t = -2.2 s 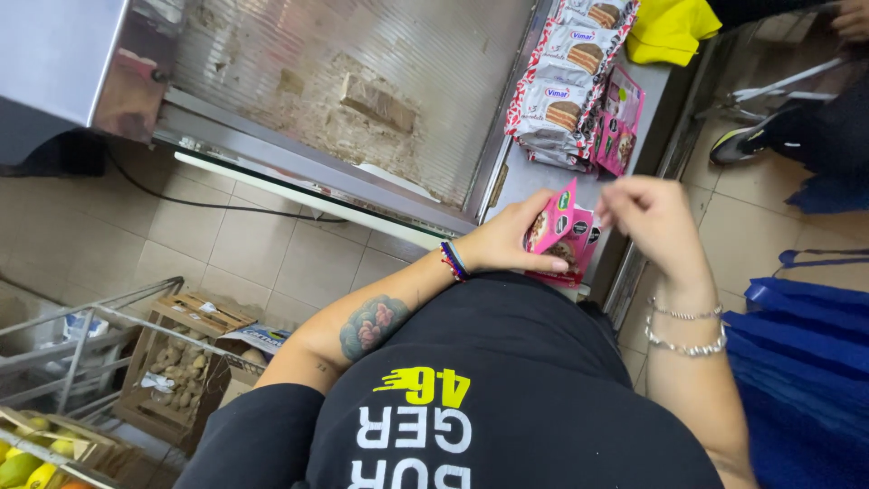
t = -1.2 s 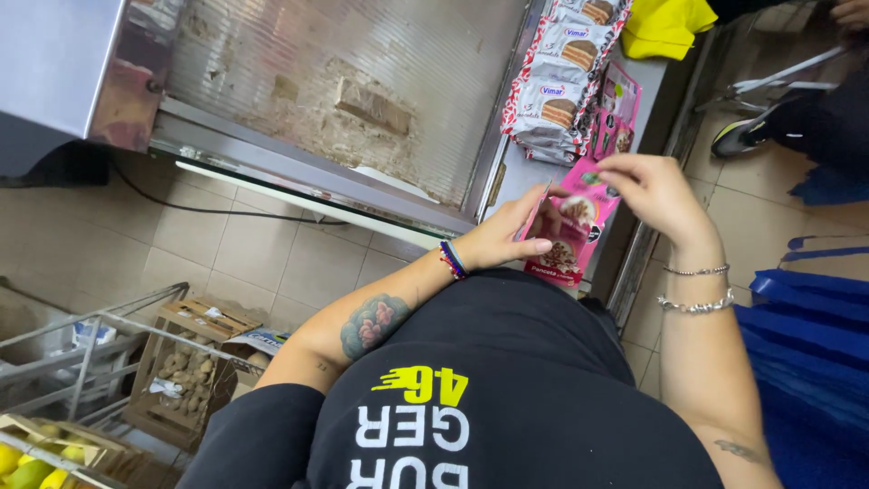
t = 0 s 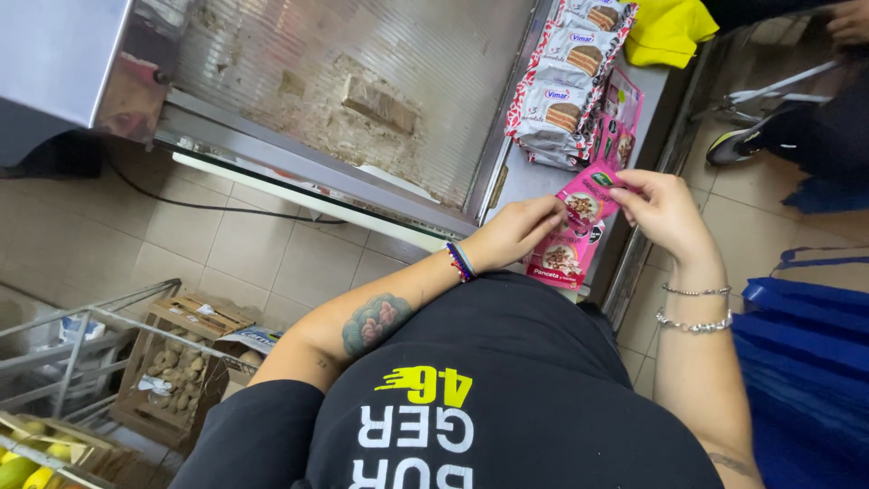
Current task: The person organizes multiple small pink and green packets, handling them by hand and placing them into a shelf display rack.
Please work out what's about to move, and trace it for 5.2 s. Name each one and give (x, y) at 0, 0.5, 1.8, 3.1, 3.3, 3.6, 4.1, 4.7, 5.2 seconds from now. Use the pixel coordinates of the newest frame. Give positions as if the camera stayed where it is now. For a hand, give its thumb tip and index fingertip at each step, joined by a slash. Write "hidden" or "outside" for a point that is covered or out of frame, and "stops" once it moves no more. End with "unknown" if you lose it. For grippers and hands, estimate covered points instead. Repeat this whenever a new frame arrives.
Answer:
pink cardboard packet box: (559, 258) (557, 257) (535, 214) (525, 225) (523, 229) (524, 228) (525, 215) (525, 214) (531, 220)
pink seasoning packet: (588, 198) (566, 229) hidden hidden hidden hidden hidden hidden hidden
pink seasoning packet: (618, 145) (618, 145) (609, 145) (548, 176) (545, 179) (531, 195) hidden hidden hidden
pink seasoning packet: (625, 101) (625, 101) (625, 101) (625, 101) (625, 101) (625, 101) (625, 101) (684, 87) (543, 169)
left hand: (559, 221)/(562, 223) (554, 223)/(563, 218) (530, 224)/(524, 173) (521, 215)/(524, 188) (520, 219)/(521, 198) (521, 224)/(520, 194) (522, 220)/(511, 209) (520, 220)/(512, 206) (527, 223)/(517, 194)
right hand: (612, 191)/(602, 186) (586, 208)/(584, 199) (609, 184)/(631, 128) (510, 194)/(565, 167) (509, 201)/(568, 161) (522, 195)/(560, 184) (625, 155)/(639, 120) (657, 113)/(671, 107) (552, 181)/(554, 136)

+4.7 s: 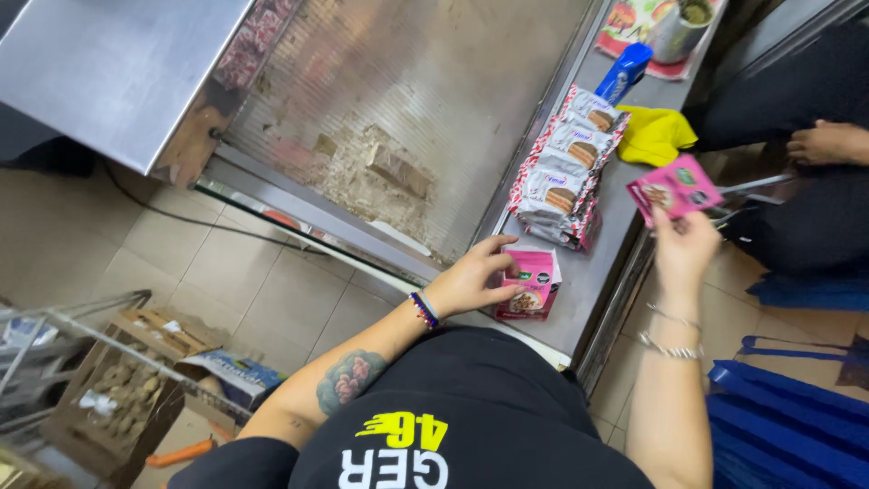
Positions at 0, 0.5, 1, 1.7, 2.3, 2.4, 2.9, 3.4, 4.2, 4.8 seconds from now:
pink cardboard packet box: (527, 287) (530, 293) (533, 288) (531, 288) (530, 291) (530, 292) (528, 296) (527, 284) (523, 236) (341, 124)
pink seasoning packet: (673, 192) (548, 249) (535, 266) hidden hidden hidden hidden hidden hidden hidden
pink seasoning packet: hidden hidden (594, 234) (590, 235) (546, 252) (542, 255) (537, 261) hidden hidden hidden
left hand: (521, 292)/(514, 277) (526, 295)/(519, 266) (526, 290)/(526, 271) (520, 302)/(520, 277) (520, 305)/(517, 262) (519, 306)/(517, 262) (520, 308)/(518, 262) (520, 286)/(509, 254) (520, 267)/(509, 192) (303, 185)/(236, 16)
right hand: (649, 210)/(662, 206) (554, 261)/(561, 222) (602, 243)/(631, 191) (587, 253)/(600, 221) (553, 269)/(557, 227) (555, 267)/(555, 226) (551, 265)/(543, 227) (535, 323)/(578, 258) (498, 277)/(576, 232) (358, 175)/(449, 79)

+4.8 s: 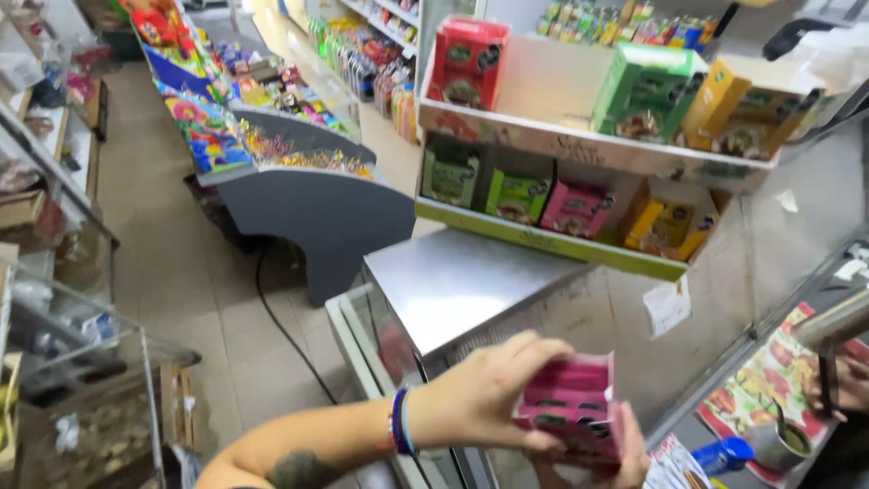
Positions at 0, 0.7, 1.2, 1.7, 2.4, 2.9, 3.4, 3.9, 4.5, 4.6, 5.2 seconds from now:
pink cardboard packet box: (570, 412) (579, 80) (564, 77) (549, 73) (549, 73) hidden hidden hidden hidden hidden hidden
pink cardboard packet box: (577, 211) (577, 211) (577, 211) (586, 229) (626, 271) outside outside outside outside outside outside
stack of pink seasoning packets: hidden hidden hidden hidden (640, 272) outside outside outside outside outside outside
left hand: (552, 440)/(570, 355) (583, 89)/(583, 42) (571, 106)/(564, 69) (558, 138)/(561, 133) (564, 129)/(565, 129) (517, 445)/(537, 421) outside outside outside outside outside
right hand: (528, 427)/(628, 415) (532, 174)/(565, 128) (587, 222)/(623, 215) (603, 230)/(614, 239) (656, 302)/(655, 319) outside outside outside outside outside outside

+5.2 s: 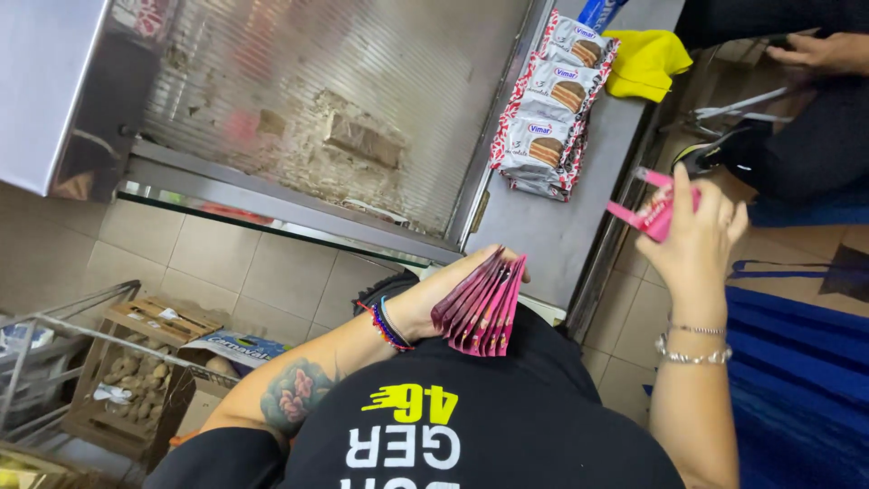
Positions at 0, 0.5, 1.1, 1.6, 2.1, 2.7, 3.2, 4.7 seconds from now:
pink cardboard packet box: (656, 206) (633, 151) (592, 232) (542, 230) stops
stack of pink seasoning packets: (482, 306) (489, 317) (477, 269) (473, 258) (508, 274) (483, 270) (479, 248) (497, 259)
pink seasoning packet: hidden hidden hidden hidden hidden (547, 253) (650, 265) (649, 275)
left hand: (499, 250)/(522, 274) (487, 282)/(516, 268) (457, 257)/(492, 227) (457, 233)/(484, 231) (495, 269)/(486, 223) (508, 293)/(517, 259) (478, 271)/(488, 242) (488, 281)/(504, 258)
right hand: (646, 242)/(685, 169) (621, 171)/(675, 104) (565, 271)/(631, 234) (534, 274)/(579, 239) (514, 307)/(538, 242) (557, 266)/(563, 258) (664, 250)/(611, 234) (667, 249)/(618, 252)

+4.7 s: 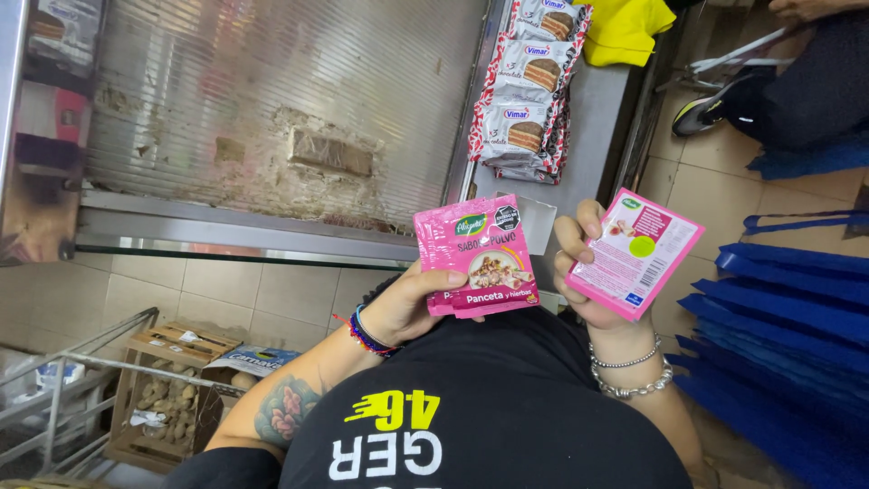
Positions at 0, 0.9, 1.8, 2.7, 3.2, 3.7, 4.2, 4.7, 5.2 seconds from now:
stack of pink seasoning packets: (475, 255) (475, 251) (495, 279) (496, 276) (488, 259) (471, 259) (432, 219) (450, 224) (448, 225)
pink seasoning packet: (634, 254) (564, 238) (610, 279) (666, 279) (549, 267) (549, 259) (534, 221) hidden hidden
left hand: (467, 280)/(484, 252) (492, 273)/(487, 235) (495, 291)/(512, 260) (475, 245)/(509, 254) (496, 273)/(496, 258) (499, 286)/(500, 252) (433, 236)/(435, 216) (447, 243)/(451, 223) (449, 242)/(450, 226)
right hand: (650, 225)/(600, 233) (589, 218)/(581, 218) (624, 267)/(581, 255) (653, 244)/(631, 247) (537, 285)/(540, 245) (562, 243)/(553, 249) (541, 221)/(543, 209) (521, 207)/(522, 203) (519, 224)/(523, 224)

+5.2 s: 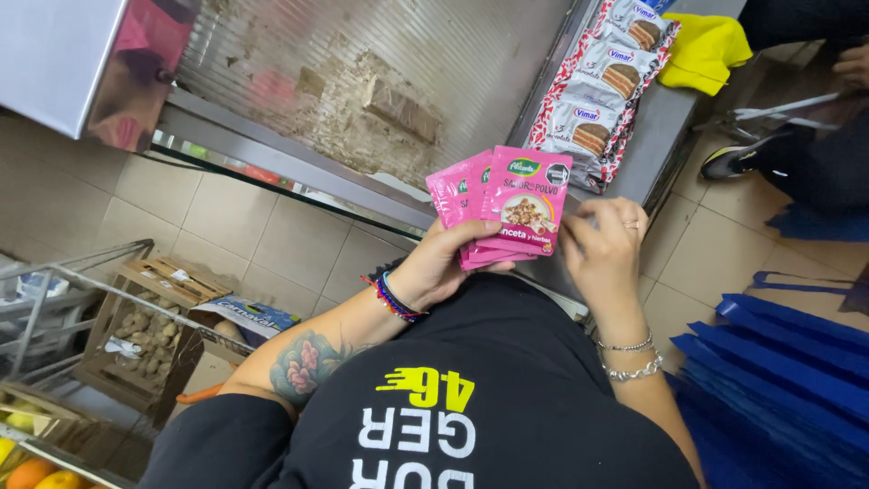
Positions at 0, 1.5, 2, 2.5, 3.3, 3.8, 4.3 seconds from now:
stack of pink seasoning packets: (502, 206) (476, 204) (501, 215) (501, 227) (497, 266) (489, 252) (447, 219)
pink seasoning packet: hidden (621, 214) (584, 228) hidden hidden hidden hidden
pink seasoning packet: hidden hidden hidden hidden (522, 260) (645, 281) (605, 216)
left hand: (502, 223)/(501, 209) (470, 210)/(483, 195) (496, 211)/(485, 189) (477, 207)/(488, 181) (529, 248)/(579, 278) (506, 224)/(573, 243) (474, 199)/(513, 195)
right hand: (561, 223)/(565, 224) (622, 227)/(673, 200) (595, 234)/(595, 221) (535, 259)/(543, 238) (549, 242)/(563, 227) (717, 280)/(714, 255) (612, 215)/(631, 201)

